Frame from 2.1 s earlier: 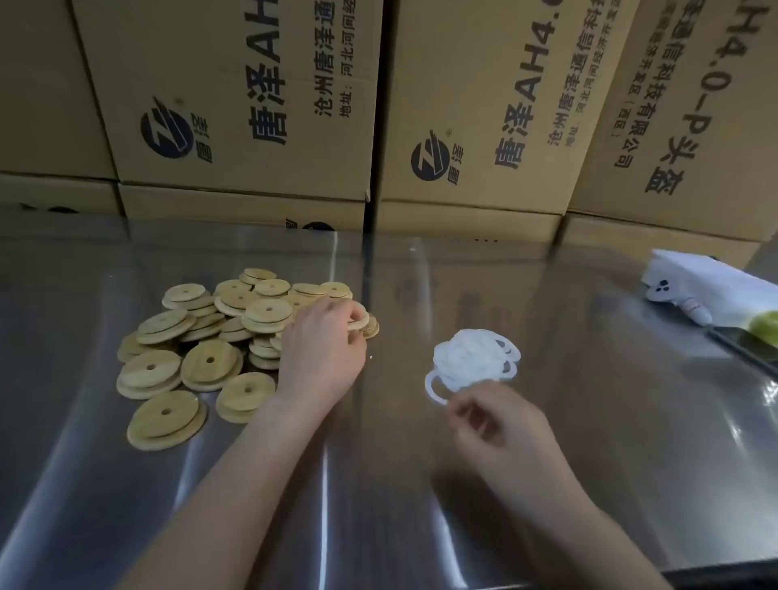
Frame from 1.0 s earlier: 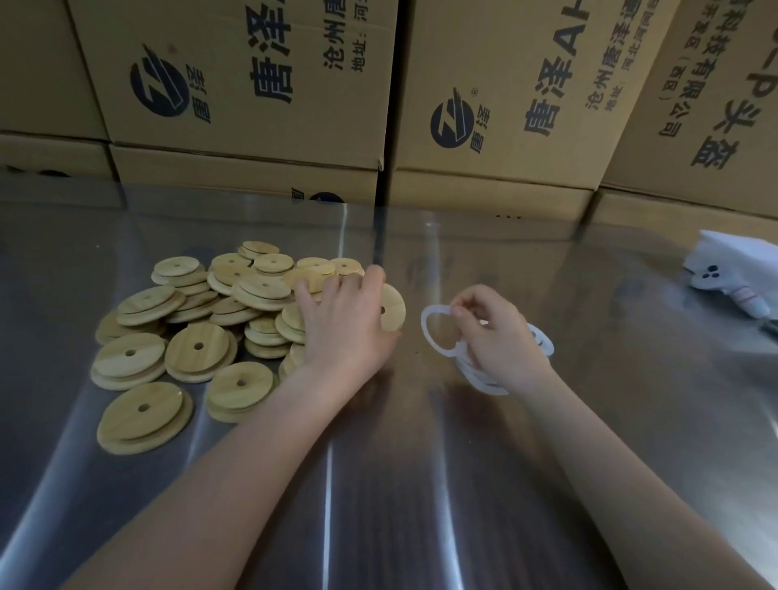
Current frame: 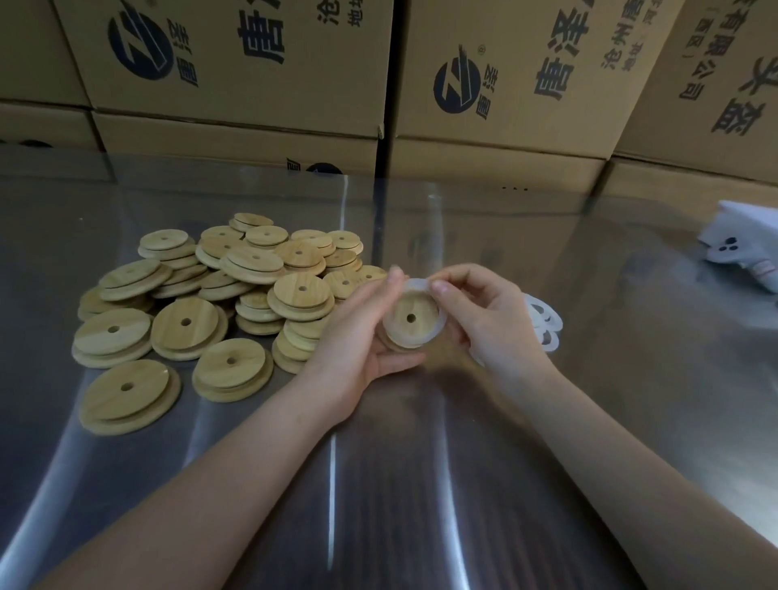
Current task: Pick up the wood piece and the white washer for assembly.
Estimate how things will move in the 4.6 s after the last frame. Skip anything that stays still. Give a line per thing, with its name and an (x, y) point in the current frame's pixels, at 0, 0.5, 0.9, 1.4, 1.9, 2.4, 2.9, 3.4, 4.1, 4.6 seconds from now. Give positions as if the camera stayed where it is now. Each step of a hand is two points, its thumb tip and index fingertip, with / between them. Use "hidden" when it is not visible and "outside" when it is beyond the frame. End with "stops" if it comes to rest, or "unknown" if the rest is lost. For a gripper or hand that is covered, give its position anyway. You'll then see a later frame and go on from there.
round wooden lid with hole: (411, 317) (412, 319) (410, 316) (409, 316) (412, 317) (412, 315) (412, 323) (401, 310) (394, 302) (399, 302)
left hand: (405, 271)/(421, 282) (417, 301)/(425, 279) (409, 289)/(410, 293) (396, 284)/(397, 292) (396, 289)/(396, 295) (399, 300)/(392, 300) (416, 311)/(431, 293) (400, 296)/(411, 284) (417, 309)/(416, 284) (421, 310)/(419, 279)
right hand: (433, 283)/(430, 288) (433, 283)/(432, 287) (435, 283)/(427, 285) (430, 284)/(428, 289) (431, 285)/(428, 288) (432, 288)/(429, 284) (432, 296)/(428, 302) (424, 299)/(422, 290) (425, 300)/(424, 304) (429, 298)/(429, 301)

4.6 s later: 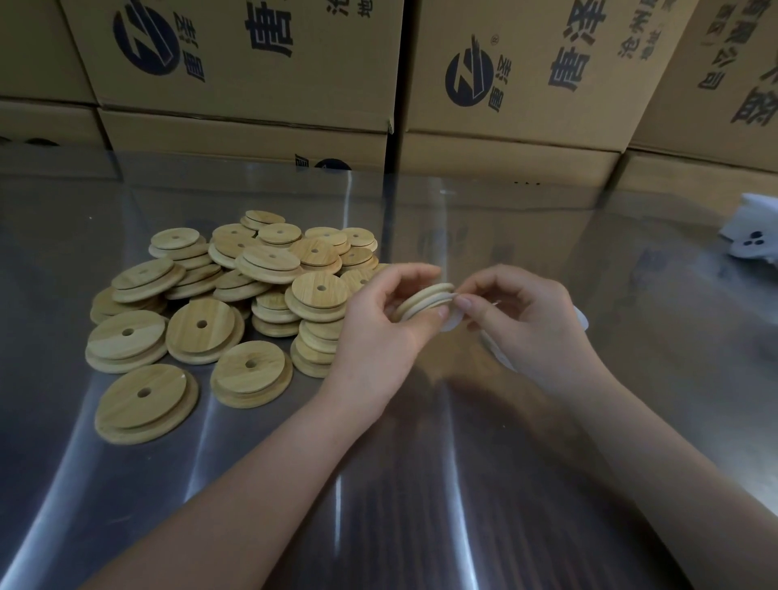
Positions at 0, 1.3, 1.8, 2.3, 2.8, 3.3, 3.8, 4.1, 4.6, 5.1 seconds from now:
white silicone washer: (433, 310) (431, 309) (422, 306) (429, 308) (427, 307) (418, 301) (425, 303) (424, 306) (418, 309) (421, 315)
left hand: (448, 310)/(446, 277) (447, 312)/(451, 287) (439, 293)/(443, 278) (444, 295)/(452, 276) (440, 315)/(449, 288) (433, 285)/(437, 276) (433, 281)/(441, 272) (432, 289)/(441, 274) (433, 288)/(439, 282) (428, 281)/(435, 281)
right hand: (455, 297)/(456, 300) (461, 302)/(464, 302) (444, 304)/(452, 302) (456, 303)/(464, 302) (457, 308)/(461, 308) (445, 302)/(449, 302) (457, 295)/(464, 298) (455, 299)/(459, 299) (448, 302)/(447, 298) (454, 308)/(475, 286)

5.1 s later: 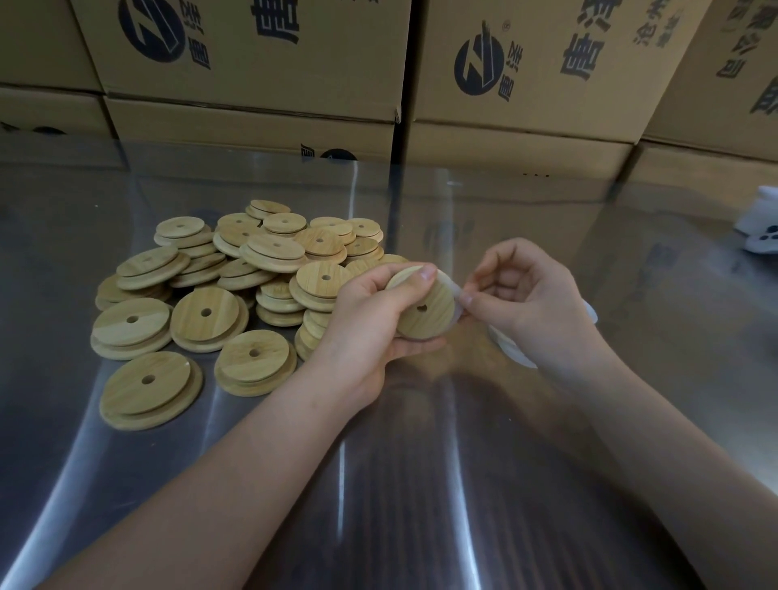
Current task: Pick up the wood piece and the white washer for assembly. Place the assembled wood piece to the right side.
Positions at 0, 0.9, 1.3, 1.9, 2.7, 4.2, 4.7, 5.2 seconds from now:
round wooden lid with hole: (422, 304) (426, 308) (424, 306) (444, 298) (448, 290) (438, 292) (553, 250) (559, 258)
white silicone washer: (427, 305) (427, 311) (425, 309) (444, 294) (449, 285) (439, 288) (553, 249) (559, 258)
left hand: (434, 271)/(442, 272) (420, 281)/(436, 277) (427, 288)/(447, 292) (449, 299)/(472, 302) (434, 262)/(475, 289) (414, 252)/(456, 282) (446, 311)/(462, 320) (444, 317)/(463, 326)
right hand: (460, 299)/(483, 277) (459, 296)/(473, 283) (462, 304)/(471, 291) (480, 290)/(479, 293) (479, 283)/(483, 284) (452, 299)/(455, 287) (570, 259)/(567, 237) (579, 266)/(577, 269)

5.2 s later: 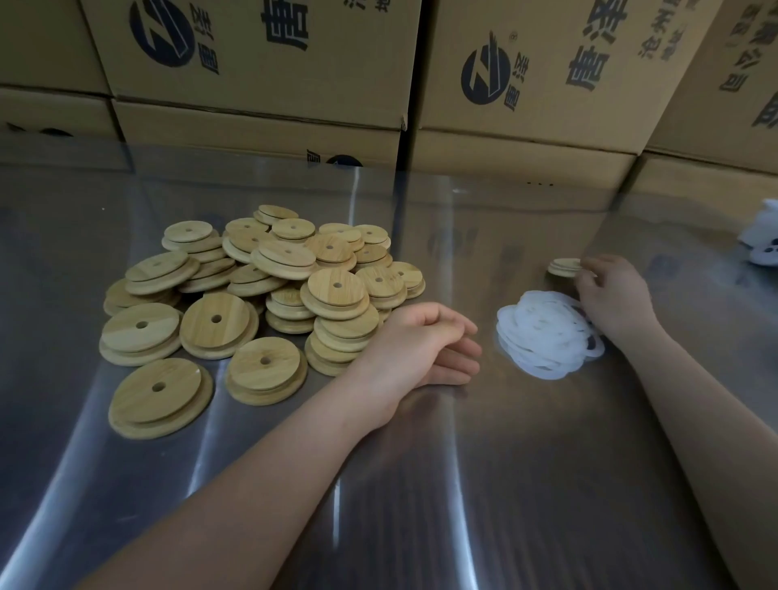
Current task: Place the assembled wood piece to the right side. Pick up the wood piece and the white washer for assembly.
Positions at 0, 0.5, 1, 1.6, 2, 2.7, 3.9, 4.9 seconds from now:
round wooden lid with hole: (334, 292) (334, 292) (334, 292) (334, 294) (332, 292) (353, 275) (441, 317) (462, 323)
white silicone washer: hidden hidden hidden hidden (546, 327) (543, 308) (508, 284) (467, 320)
pile of white washers: (548, 335) (548, 335) (538, 343) (526, 361) stops
left hand: (456, 326)/(476, 336) (456, 328)/(475, 337) (454, 330)/(478, 338) (380, 285)/(372, 255) (366, 294)/(355, 261) (383, 284)/(374, 238) (457, 299)/(444, 298) (473, 323)/(482, 290)
right hand: (588, 276)/(585, 279) (596, 265)/(586, 286) (540, 283)/(552, 311) (521, 284)/(548, 313) (529, 308)/(523, 317) (536, 278)/(533, 285) (529, 254)/(521, 266) (473, 287)/(471, 292)

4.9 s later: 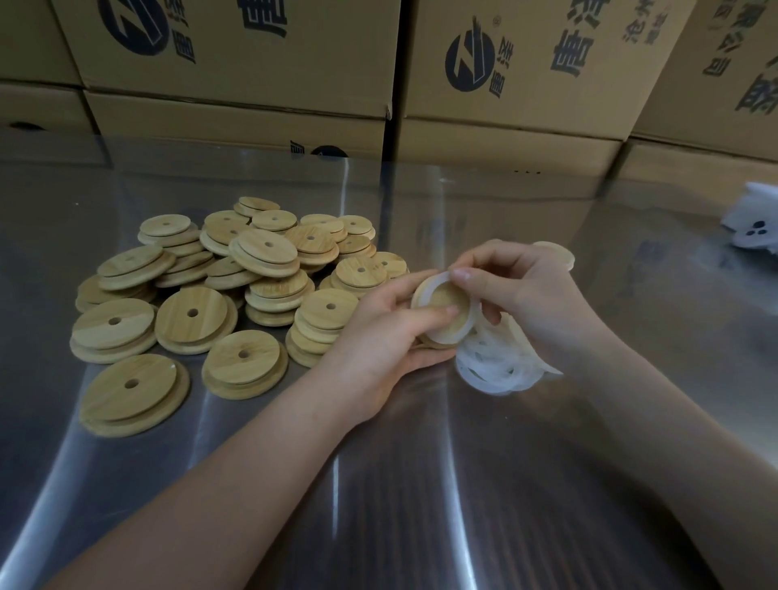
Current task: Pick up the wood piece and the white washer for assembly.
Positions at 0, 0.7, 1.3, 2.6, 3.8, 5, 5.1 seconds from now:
round wooden lid with hole: (444, 310) (440, 302) (436, 297) (426, 284) (420, 291) (414, 289) (412, 282)
white silicone washer: (449, 308) (444, 303) (441, 299) (428, 284) (431, 303) (419, 295) (417, 288)
left hand: (454, 310)/(463, 277) (437, 301)/(449, 259) (438, 292)/(448, 273) (420, 277)/(435, 243) (445, 297)/(442, 273) (443, 290)/(443, 257) (438, 282)/(442, 254)
right hand: (454, 274)/(451, 279) (455, 274)/(455, 271) (463, 270)/(458, 266) (454, 274)/(446, 251) (443, 287)/(441, 266) (441, 289)/(441, 283) (442, 284)/(441, 278)

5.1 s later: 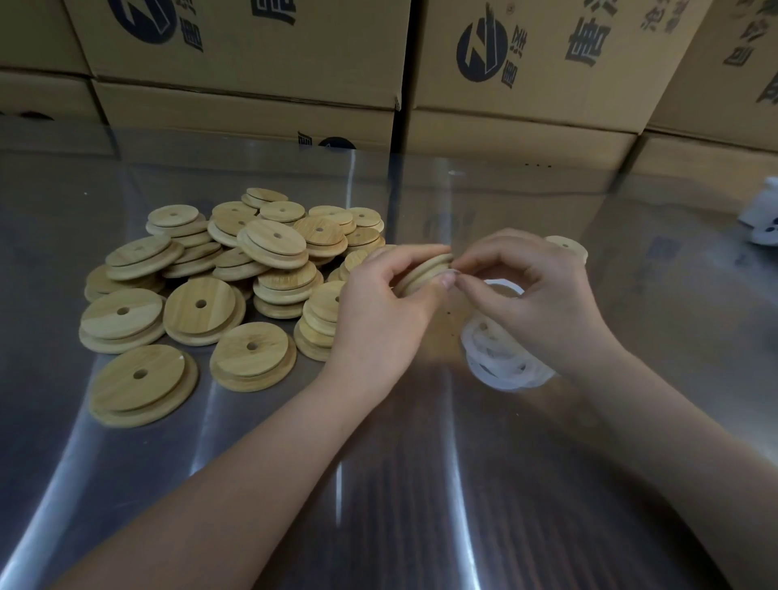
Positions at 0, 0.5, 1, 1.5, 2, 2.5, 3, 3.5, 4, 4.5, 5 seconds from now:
left hand: (451, 275)/(455, 246) (444, 265)/(452, 238) (445, 273)/(455, 245) (440, 261)/(445, 243) (438, 258)/(452, 237) (464, 283)/(463, 250) (443, 269)/(432, 246) (441, 272)/(445, 250) (443, 273)/(446, 258) (432, 269)/(435, 256) (432, 269)/(436, 256)
right hand: (454, 278)/(454, 272) (464, 260)/(462, 256) (464, 268)/(461, 266) (451, 268)/(454, 266) (460, 267)/(464, 267) (462, 270)/(462, 266) (452, 277)/(455, 273) (458, 272)/(464, 274) (458, 274)/(462, 274) (461, 283)/(473, 260) (460, 282)/(480, 262)

